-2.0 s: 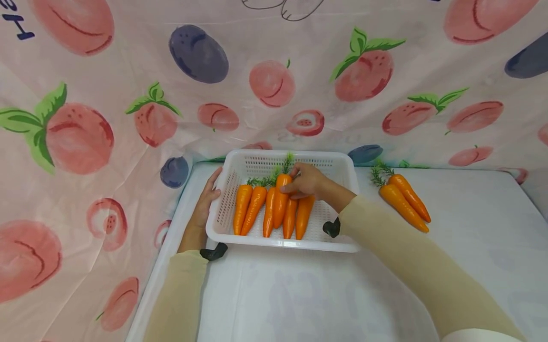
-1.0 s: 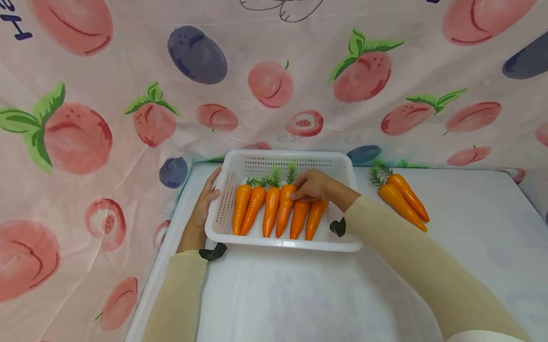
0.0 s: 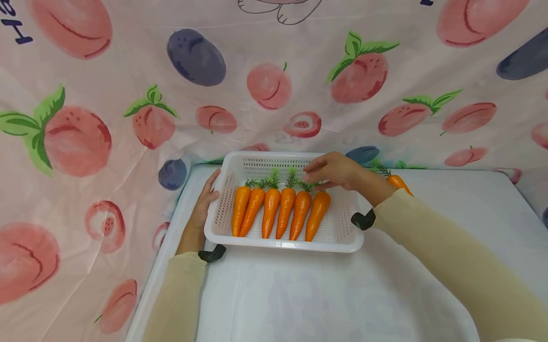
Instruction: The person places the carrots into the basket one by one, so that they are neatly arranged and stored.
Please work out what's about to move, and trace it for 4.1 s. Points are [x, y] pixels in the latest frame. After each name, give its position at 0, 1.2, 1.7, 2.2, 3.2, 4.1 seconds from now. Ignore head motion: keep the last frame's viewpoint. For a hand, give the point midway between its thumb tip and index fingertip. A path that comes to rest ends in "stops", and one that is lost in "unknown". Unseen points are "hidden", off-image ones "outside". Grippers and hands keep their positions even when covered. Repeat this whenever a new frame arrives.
orange toy carrot with green top: [400, 184] [400, 184] [400, 184] [400, 184] [408, 195] [413, 189]
right hand: [306, 175] [377, 149] [401, 159] [404, 174] [398, 182] [404, 177]

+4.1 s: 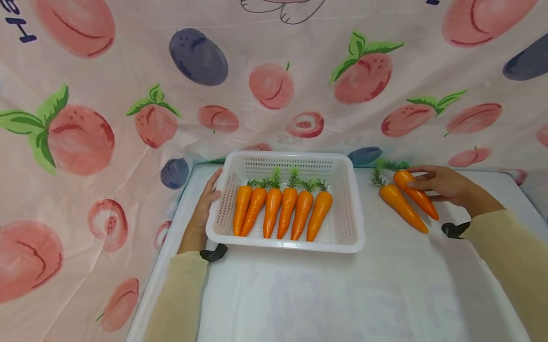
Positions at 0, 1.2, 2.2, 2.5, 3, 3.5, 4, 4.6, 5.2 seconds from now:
orange toy carrot with green top: [415, 192] [400, 182] [327, 178] [307, 180] [281, 186] [269, 192] [264, 200] [264, 203] [263, 207]
right hand: [406, 178] [394, 164] [327, 160] [309, 164] [285, 171] [273, 177] [269, 185] [270, 190] [279, 185]

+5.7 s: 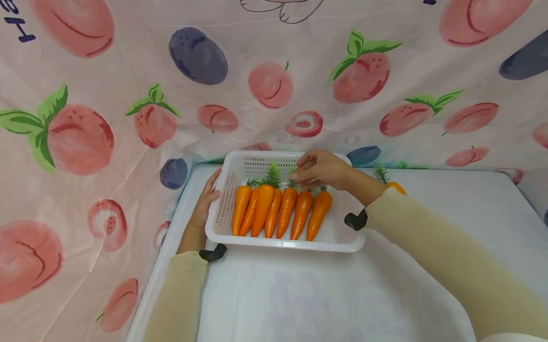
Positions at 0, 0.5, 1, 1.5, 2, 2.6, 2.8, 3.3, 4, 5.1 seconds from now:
orange toy carrot with green top: [396, 188] [396, 188] [396, 188] [396, 188] [396, 188] [405, 203] [405, 203] [405, 204] [403, 195] [362, 173]
right hand: [297, 171] [336, 152] [381, 150] [395, 169] [397, 180] [396, 186] [395, 188] [395, 189] [395, 177] [359, 154]

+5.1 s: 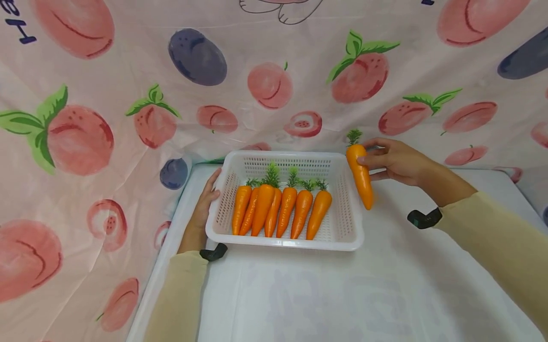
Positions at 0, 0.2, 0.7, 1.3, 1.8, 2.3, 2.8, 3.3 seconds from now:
orange toy carrot with green top: [360, 173] [347, 171] [314, 174] [297, 189] [295, 196] [296, 200] [296, 205] [296, 206]
right hand: [358, 154] [347, 152] [317, 155] [302, 172] [299, 179] [299, 183] [302, 185] [305, 184]

